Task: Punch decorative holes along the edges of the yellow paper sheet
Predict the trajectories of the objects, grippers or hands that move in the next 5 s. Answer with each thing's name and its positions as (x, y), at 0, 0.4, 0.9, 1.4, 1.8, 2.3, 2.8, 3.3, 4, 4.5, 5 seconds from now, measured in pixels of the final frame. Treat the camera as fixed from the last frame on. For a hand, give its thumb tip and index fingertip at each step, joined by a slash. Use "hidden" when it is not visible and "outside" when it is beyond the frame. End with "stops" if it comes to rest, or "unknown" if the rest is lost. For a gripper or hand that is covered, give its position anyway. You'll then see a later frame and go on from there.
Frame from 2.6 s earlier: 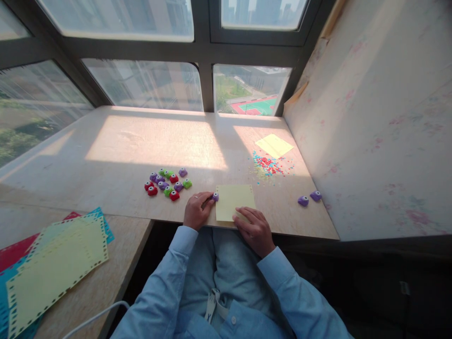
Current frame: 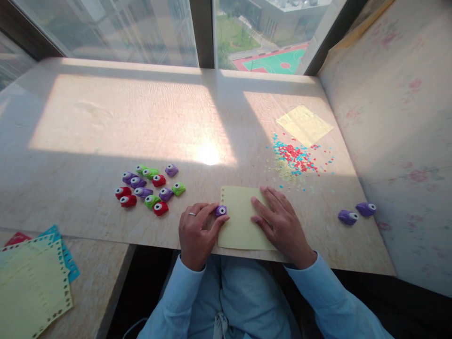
purple craft punch: (221, 210) (221, 211) (222, 215) (224, 219) (225, 217) (226, 216) (224, 219) (215, 215) (202, 206) (189, 214) (171, 211)
left hand: (226, 215)/(218, 205) (218, 213)/(214, 203) (222, 201)/(200, 217) (230, 204)/(204, 215) (231, 205)/(208, 215) (232, 206)/(212, 217) (237, 209)/(208, 211) (221, 208)/(207, 201) (208, 212)/(201, 196) (194, 217)/(196, 203) (169, 213)/(181, 201)
right hand: (254, 216)/(251, 200) (255, 217)/(251, 201) (265, 211)/(261, 200) (273, 210)/(264, 203) (274, 209)/(265, 204) (273, 209)/(264, 204) (260, 213)/(257, 203) (264, 211)/(258, 203) (269, 216)/(263, 208) (219, 214)/(218, 209) (218, 208)/(223, 210)

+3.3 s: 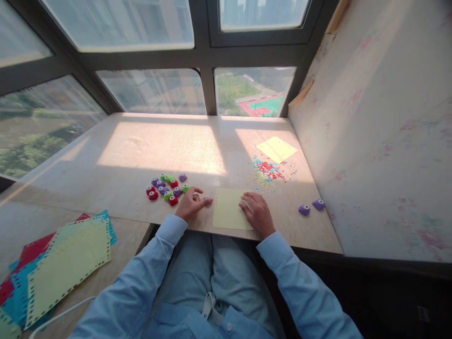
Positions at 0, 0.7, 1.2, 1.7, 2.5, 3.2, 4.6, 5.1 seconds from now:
purple craft punch: (208, 202) (199, 193) (191, 197) (181, 194) (182, 194) (184, 195) (228, 211) (244, 214)
left hand: (212, 198)/(204, 196) (202, 196)/(200, 192) (194, 200)/(196, 195) (180, 195)/(187, 192) (181, 196)/(188, 193) (184, 196)/(189, 193) (233, 214)/(232, 209) (236, 217)/(240, 212)
right hand: (241, 203)/(239, 199) (243, 204)/(240, 200) (211, 204)/(211, 203) (211, 202)/(215, 205) (211, 202)/(215, 205) (243, 190)/(246, 192) (232, 215)/(232, 211) (242, 213)/(245, 207)

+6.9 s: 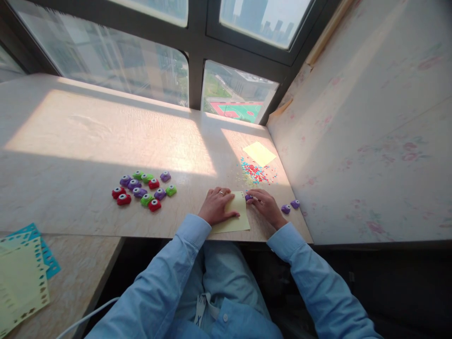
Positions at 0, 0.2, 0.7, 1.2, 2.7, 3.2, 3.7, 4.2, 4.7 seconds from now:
right hand: (250, 199)/(245, 195) (250, 198)/(244, 194) (246, 199)/(242, 194) (246, 203)/(242, 198) (247, 205)/(245, 199) (248, 205)/(245, 199) (252, 198)/(253, 201) stops

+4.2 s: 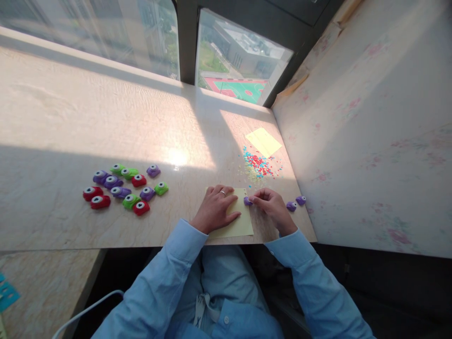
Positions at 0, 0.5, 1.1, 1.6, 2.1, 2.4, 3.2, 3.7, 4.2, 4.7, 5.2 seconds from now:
purple craft punch: (248, 202) (247, 202) (248, 201) (265, 193) (267, 193) (268, 194) (266, 194) (269, 195) (273, 197) (278, 200) (283, 203)
left hand: (240, 214)/(238, 201) (239, 215)/(237, 202) (240, 214)/(237, 203) (239, 215)/(236, 202) (238, 213)/(235, 201) (237, 211)/(236, 200) (205, 214)/(207, 210) (204, 214)/(208, 212) (204, 214)/(208, 212) (203, 214)/(206, 209) (196, 215)/(196, 205)
right hand: (249, 197)/(254, 200) (247, 198)/(257, 201) (251, 200)/(252, 195) (269, 194)/(268, 190) unknown

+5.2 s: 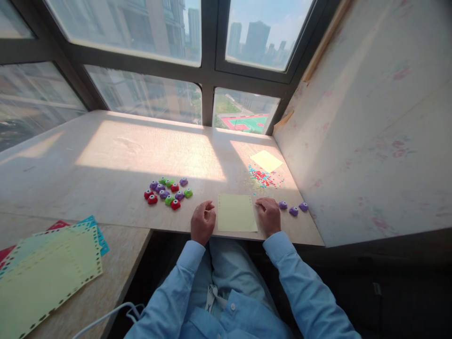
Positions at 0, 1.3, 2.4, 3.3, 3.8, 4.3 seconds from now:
red craft punch: (175, 204) (186, 204) (217, 212) stops
left hand: (211, 210)/(211, 203) (187, 208)/(185, 203) (219, 215)/(217, 207) (214, 214)/(217, 207) stops
right hand: (260, 206)/(254, 206) (260, 206)/(256, 205) (260, 215)/(263, 210) (253, 212)/(249, 210) stops

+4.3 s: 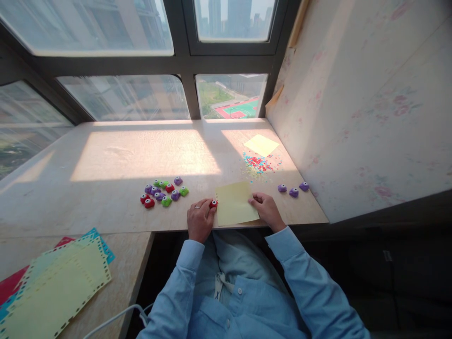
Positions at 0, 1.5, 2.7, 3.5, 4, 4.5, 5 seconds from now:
left hand: (213, 207)/(213, 201) (214, 207)/(213, 203) (206, 205)/(203, 201) (215, 196)/(204, 211) stops
right hand: (249, 200)/(245, 199) (235, 207)/(232, 200) (238, 204)/(233, 195) (244, 194)/(241, 194) stops

